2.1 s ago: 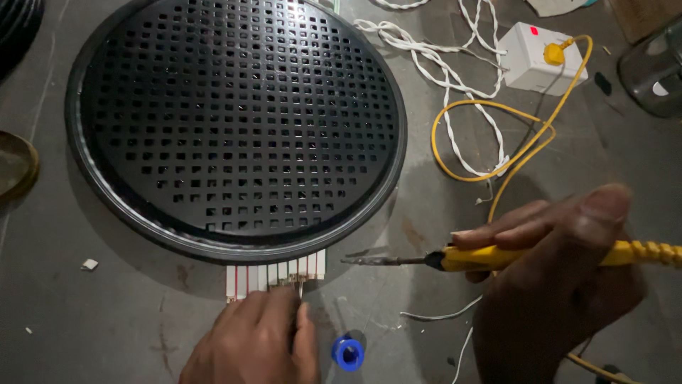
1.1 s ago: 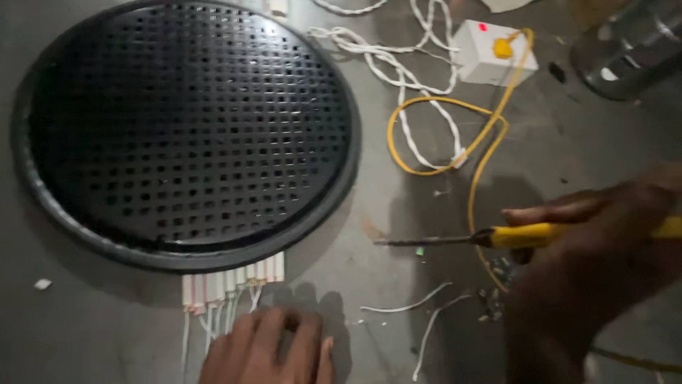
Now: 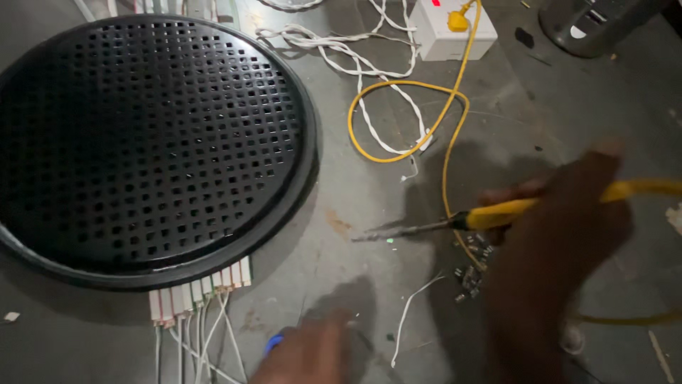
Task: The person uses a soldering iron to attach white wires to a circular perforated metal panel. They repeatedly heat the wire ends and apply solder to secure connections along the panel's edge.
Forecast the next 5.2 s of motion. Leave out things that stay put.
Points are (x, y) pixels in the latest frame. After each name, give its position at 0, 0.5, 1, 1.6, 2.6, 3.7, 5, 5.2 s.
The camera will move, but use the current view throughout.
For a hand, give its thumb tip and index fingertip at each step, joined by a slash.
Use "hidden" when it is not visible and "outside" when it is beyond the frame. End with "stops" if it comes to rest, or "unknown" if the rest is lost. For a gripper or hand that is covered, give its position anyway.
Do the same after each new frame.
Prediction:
yellow soldering iron: (497, 214) (428, 217) (423, 216) (435, 217) (298, 181) (332, 172) (406, 174) (410, 174)
short white wire piece: (298, 311) (243, 323) (238, 324) (211, 310) (155, 285) (190, 284) (250, 329) (261, 330)
left hand: (334, 339)/(338, 326) (246, 322)/(242, 322) (240, 319)/(245, 315) (219, 315)/(218, 312) (201, 288)/(200, 270) (215, 294)/(215, 281) (271, 321)/(270, 327) (285, 326)/(279, 331)
right hand: (615, 152)/(539, 193) (492, 147)/(447, 196) (485, 145)/(442, 196) (508, 143)/(459, 198) (257, 284)/(234, 265) (320, 246)/(304, 217) (475, 134)/(444, 162) (475, 144)/(442, 169)

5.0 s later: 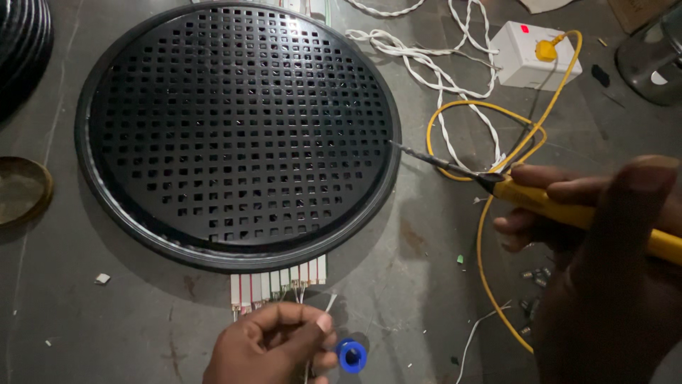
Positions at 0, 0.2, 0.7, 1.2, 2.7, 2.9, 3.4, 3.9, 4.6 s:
yellow soldering iron: (533, 199) (535, 201) (535, 226) (507, 230) (443, 268) (435, 268) (430, 267) stops
short white wire piece: (321, 327) (330, 330) (307, 314) (305, 305) (299, 305) (299, 306) (299, 307) (308, 299) (308, 297)
left hand: (326, 320)/(321, 326) (338, 328)/(328, 332) (306, 317)/(299, 303) (306, 306)/(298, 289) (305, 308)/(299, 293) (307, 311)/(301, 302) (306, 311)/(299, 303) (313, 316)/(304, 312) (311, 311)/(302, 301)
right hand: (652, 174)/(571, 193) (646, 184)/(565, 200) (626, 199)/(586, 208) (635, 199)/(537, 235) (542, 204)/(472, 249) (523, 195)/(457, 243) (511, 194)/(449, 246) (513, 191)/(450, 245) (507, 194)/(443, 247)

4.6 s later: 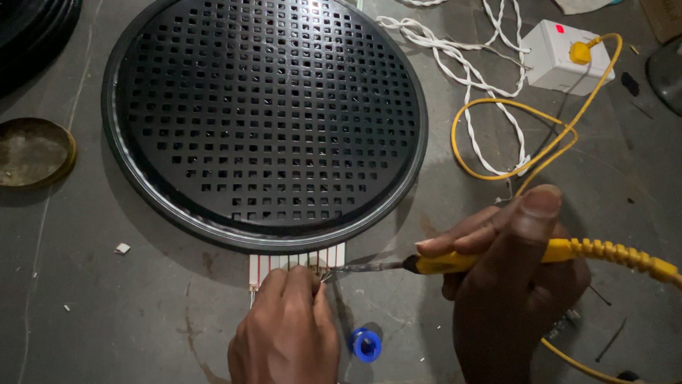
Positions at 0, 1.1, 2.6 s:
yellow soldering iron: (455, 261) (460, 261) (495, 257)
right hand: (549, 192)/(470, 243) (559, 193)/(483, 237) (625, 182)/(527, 237)

